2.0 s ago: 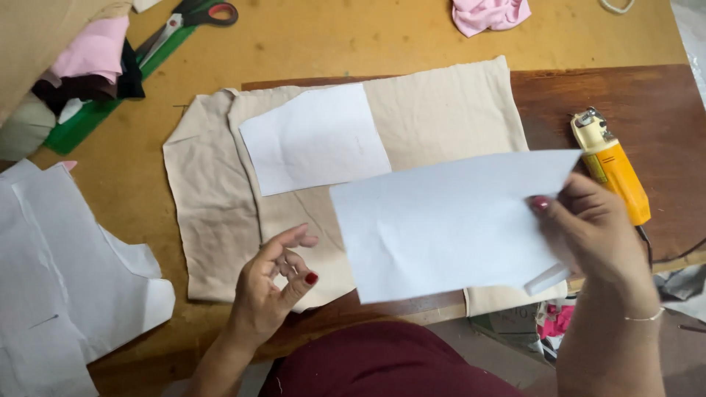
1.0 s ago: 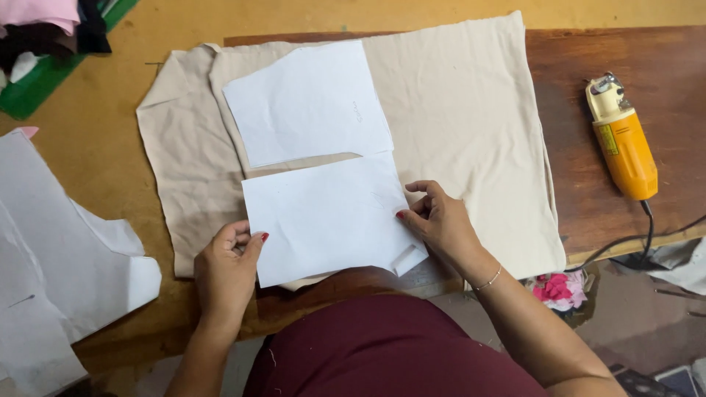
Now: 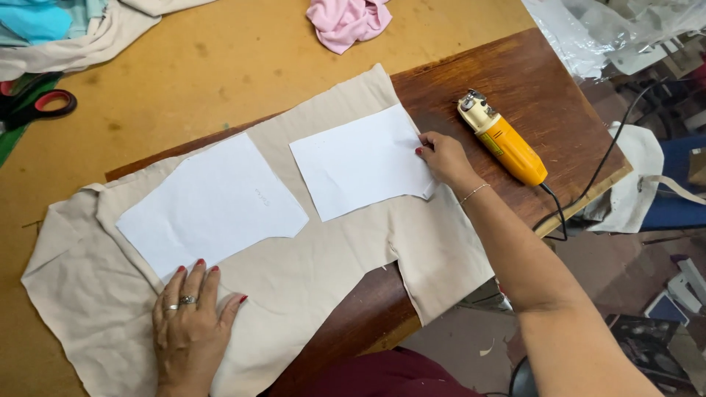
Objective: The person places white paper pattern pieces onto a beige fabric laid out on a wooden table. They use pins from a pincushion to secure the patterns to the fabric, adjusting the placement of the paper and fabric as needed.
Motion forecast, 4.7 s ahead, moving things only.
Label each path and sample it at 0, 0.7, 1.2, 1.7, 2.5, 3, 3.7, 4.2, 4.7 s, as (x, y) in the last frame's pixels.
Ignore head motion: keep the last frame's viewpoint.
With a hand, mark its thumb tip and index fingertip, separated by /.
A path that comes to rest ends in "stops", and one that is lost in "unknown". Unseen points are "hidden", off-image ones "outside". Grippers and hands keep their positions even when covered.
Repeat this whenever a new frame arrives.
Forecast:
white paper pattern piece with folded tab: (362, 162) (312, 53) (11, 125) stops
white tapered paper pattern piece: (212, 206) (212, 206) (197, 216) (221, 212) (223, 219) (230, 216) (216, 228) (214, 231) (208, 224)
left hand: (240, 293)/(214, 271) (221, 289)/(208, 272) (189, 280)/(188, 276) (155, 270)/(136, 265) (141, 274)/(133, 266) (213, 250)/(160, 221) (245, 262)/(203, 224) (242, 260)/(206, 224) outside
right hand: (419, 148)/(417, 144) (387, 94)/(386, 94) (286, 209)/(300, 184) (289, 215)/(287, 195) (301, 219)/(295, 202) (296, 223)/(287, 204) (292, 230)/(282, 210) (277, 216)/(266, 193) (271, 212)/(256, 187)

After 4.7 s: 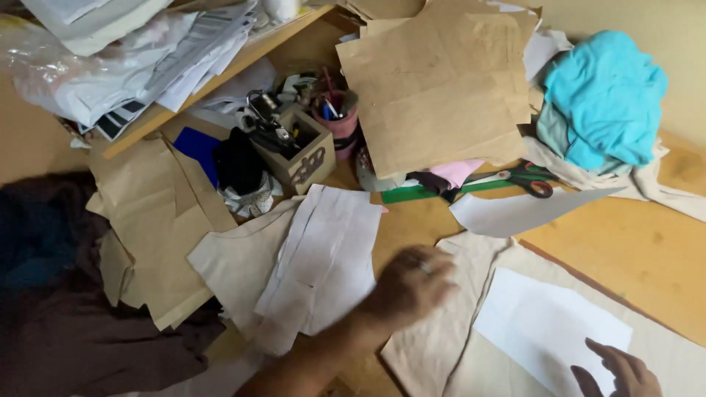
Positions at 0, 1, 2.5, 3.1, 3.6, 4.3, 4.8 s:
left hand: (455, 280)/(451, 274) (360, 176)/(358, 174) (514, 357)/(524, 350) (520, 363)/(533, 360) (519, 363)/(534, 360) (519, 356)/(534, 350) (582, 360)/(588, 346)
right hand: (574, 368)/(589, 343) outside (610, 370)/(639, 365) (631, 378)/(638, 371) (637, 376)/(647, 369) (633, 370)/(648, 364) (682, 369)/(677, 359)

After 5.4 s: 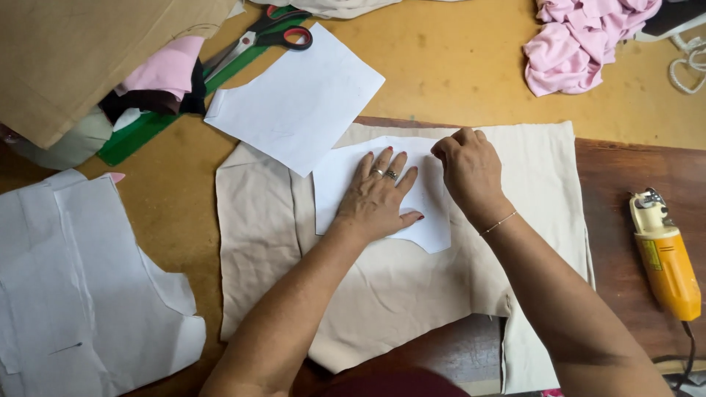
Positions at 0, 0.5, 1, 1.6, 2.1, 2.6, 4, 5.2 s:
round grey-green pincushion: (72, 143) (72, 143) (72, 143) (72, 143) (72, 143) (72, 143) (72, 143) (35, 284)
left hand: (420, 215)/(413, 170) (420, 217)/(414, 169) (421, 216)/(416, 167) (422, 216)/(417, 167) (422, 217)/(416, 168) (420, 217)/(412, 167) (429, 216)/(421, 164) (85, 297)/(34, 270)
right hand: (441, 153)/(441, 156) (450, 151)/(448, 152) (437, 166)/(434, 165) (439, 168)/(434, 165) (443, 154)/(440, 157) (429, 158)/(427, 156) (435, 147)/(436, 123) (343, 356)/(331, 349)

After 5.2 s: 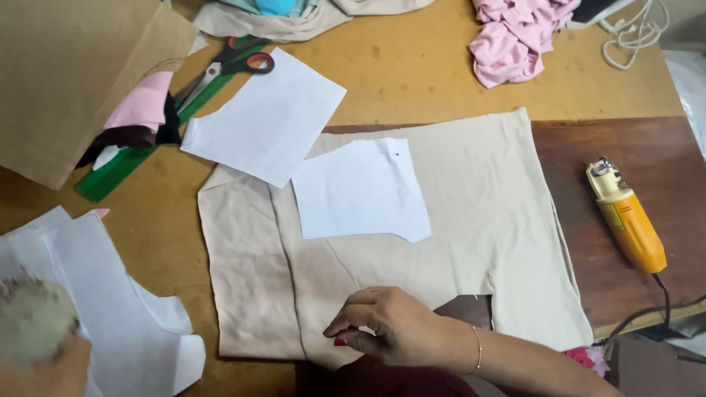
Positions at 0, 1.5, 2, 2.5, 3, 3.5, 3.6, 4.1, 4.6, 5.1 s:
round grey-green pincushion: (33, 320) (281, 235) (234, 240) stops
pale-headed sewing pin: hidden hidden (365, 193) (351, 183) hidden hidden hidden hidden hidden hidden
left hand: (84, 326)/(31, 306) (316, 262)/(270, 229) (287, 268)/(219, 243) (338, 212)/(337, 201) (341, 214)/(324, 199) (340, 216)/(323, 200) (339, 215)/(324, 200) (337, 218)/(326, 203) (335, 215)/(325, 202) (331, 220)/(321, 207)
right hand: (338, 339)/(326, 335) (303, 272)/(311, 273) (373, 197)/(369, 193) (362, 183)/(363, 183) (342, 188)/(342, 188) (336, 195)/(333, 191) (336, 195)/(333, 191) (335, 196)/(331, 195) (341, 192)/(338, 192) (353, 192)/(351, 179)

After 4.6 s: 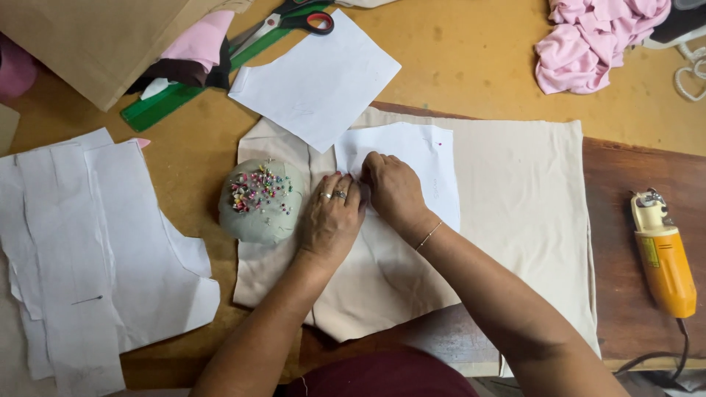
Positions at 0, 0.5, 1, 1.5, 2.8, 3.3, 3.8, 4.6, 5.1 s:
left hand: (363, 196)/(356, 182) (359, 201)/(352, 186) (401, 230)/(381, 167) (362, 200)/(350, 181) (399, 244)/(383, 184) (391, 234)/(390, 190) (417, 237)/(422, 188) (436, 235)/(440, 221) (436, 234)/(438, 220)
right hand: (373, 175)/(369, 175) (385, 177)/(386, 164) (479, 183)/(493, 169) (368, 174)/(371, 170) (464, 178)/(485, 154) (311, 207)/(352, 183) (373, 205)/(374, 195) (462, 210)/(458, 207) (449, 210)/(448, 210)

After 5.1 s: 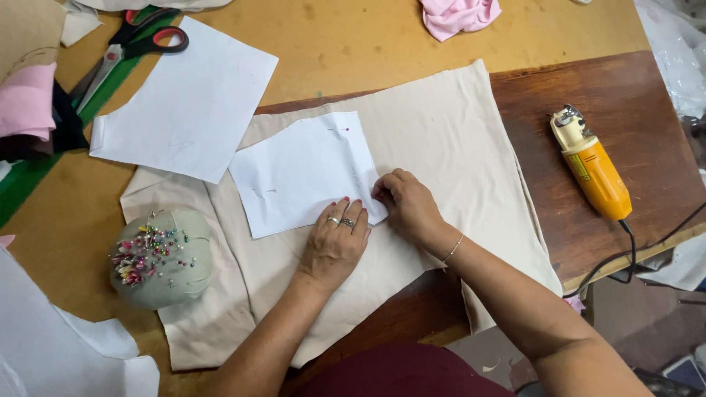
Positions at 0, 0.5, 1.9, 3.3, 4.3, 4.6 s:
white paper pattern piece with folded tab: (188, 103) (188, 103) (436, 347) (602, 142) (451, 200) (450, 203)
left hand: (369, 225)/(365, 211) (371, 230)/(370, 209) (379, 326)/(411, 293) (514, 213)/(470, 146) (414, 226)/(416, 196) (447, 256)/(456, 234)
right hand: (377, 195)/(376, 195) (397, 186)/(402, 161) (541, 337)/(480, 261) (650, 157)/(667, 162) (504, 237)/(522, 207) (508, 247)/(518, 222)

